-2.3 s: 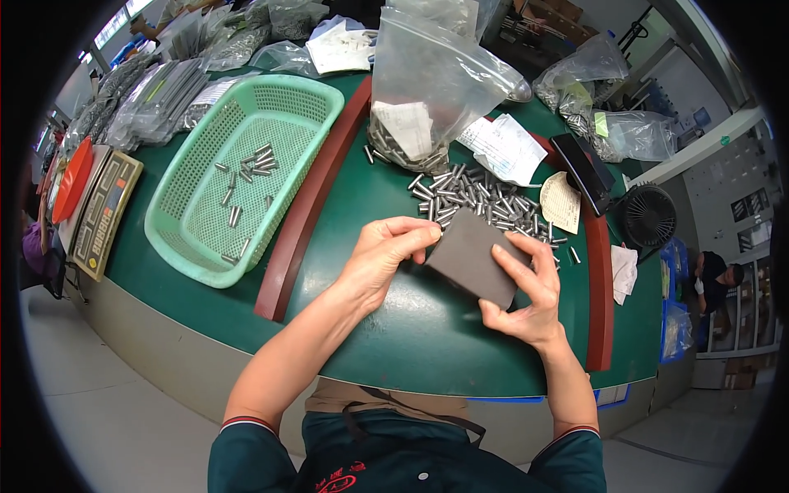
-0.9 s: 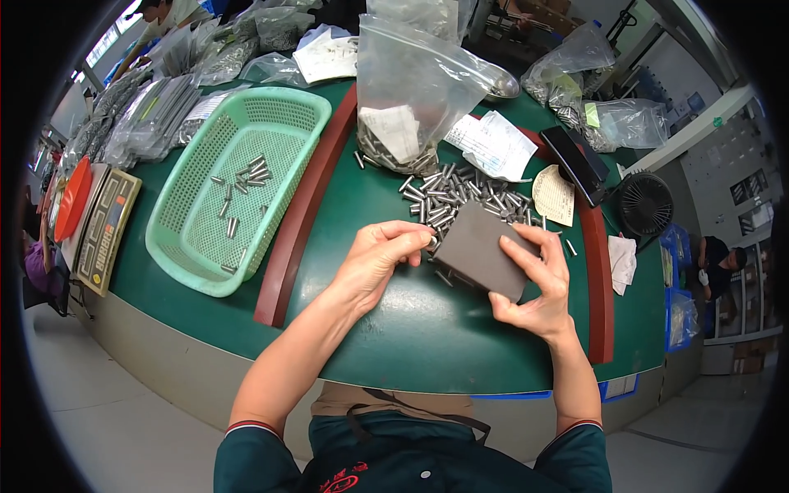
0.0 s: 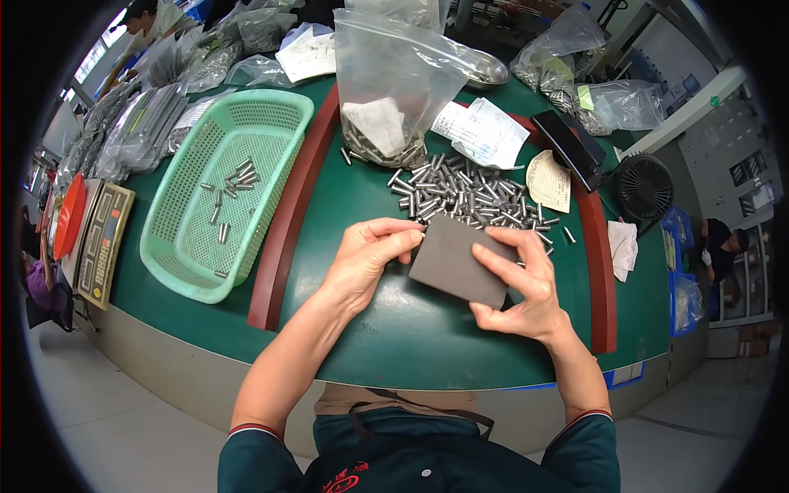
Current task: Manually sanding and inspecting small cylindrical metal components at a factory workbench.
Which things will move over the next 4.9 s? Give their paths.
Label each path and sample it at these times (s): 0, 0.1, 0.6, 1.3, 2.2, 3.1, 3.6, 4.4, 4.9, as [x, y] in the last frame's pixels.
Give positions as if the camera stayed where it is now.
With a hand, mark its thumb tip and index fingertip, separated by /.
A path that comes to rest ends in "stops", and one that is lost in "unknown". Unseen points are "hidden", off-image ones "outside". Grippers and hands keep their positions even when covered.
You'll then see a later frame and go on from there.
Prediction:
dark gray sanding sponge: [462, 261] [467, 253] [522, 205] [526, 203] hidden [487, 229] [479, 233] [480, 235] [508, 213]
small cylindrical metal pin: [423, 230] [425, 234] [429, 240] [432, 236] [425, 239] [415, 238] [414, 240] [422, 245] [430, 253]
left hand: [416, 238]/[420, 230] [417, 239]/[422, 231] [418, 239]/[427, 234] [429, 257]/[423, 201] [422, 258]/[423, 225] [422, 250]/[423, 227] [421, 249]/[416, 231] [420, 252]/[420, 238] [429, 263]/[434, 250]
right hand: [477, 302]/[474, 248] [484, 292]/[484, 236] [520, 250]/[540, 200] [520, 246]/[544, 200] unknown

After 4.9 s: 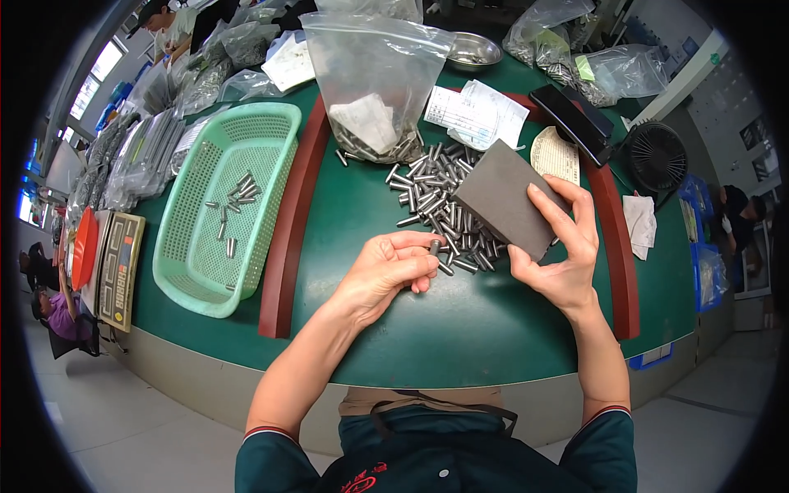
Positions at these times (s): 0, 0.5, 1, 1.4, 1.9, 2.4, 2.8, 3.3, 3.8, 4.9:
dark gray sanding sponge: [509, 198] [500, 210] [491, 221] [487, 237] [473, 251] [472, 253] [470, 252] [464, 258] stops
small cylindrical metal pin: [434, 248] [428, 240] [418, 233] [416, 231] [422, 237] [420, 230] [419, 225] [418, 223] [420, 223] hidden
left hand: [432, 258]/[438, 243] [424, 252]/[425, 231] [420, 245]/[420, 225] [414, 244]/[419, 224] [418, 250]/[428, 227] [408, 235]/[416, 223] [404, 227]/[415, 220] [408, 227]/[413, 221] [413, 232]/[416, 225] unknown

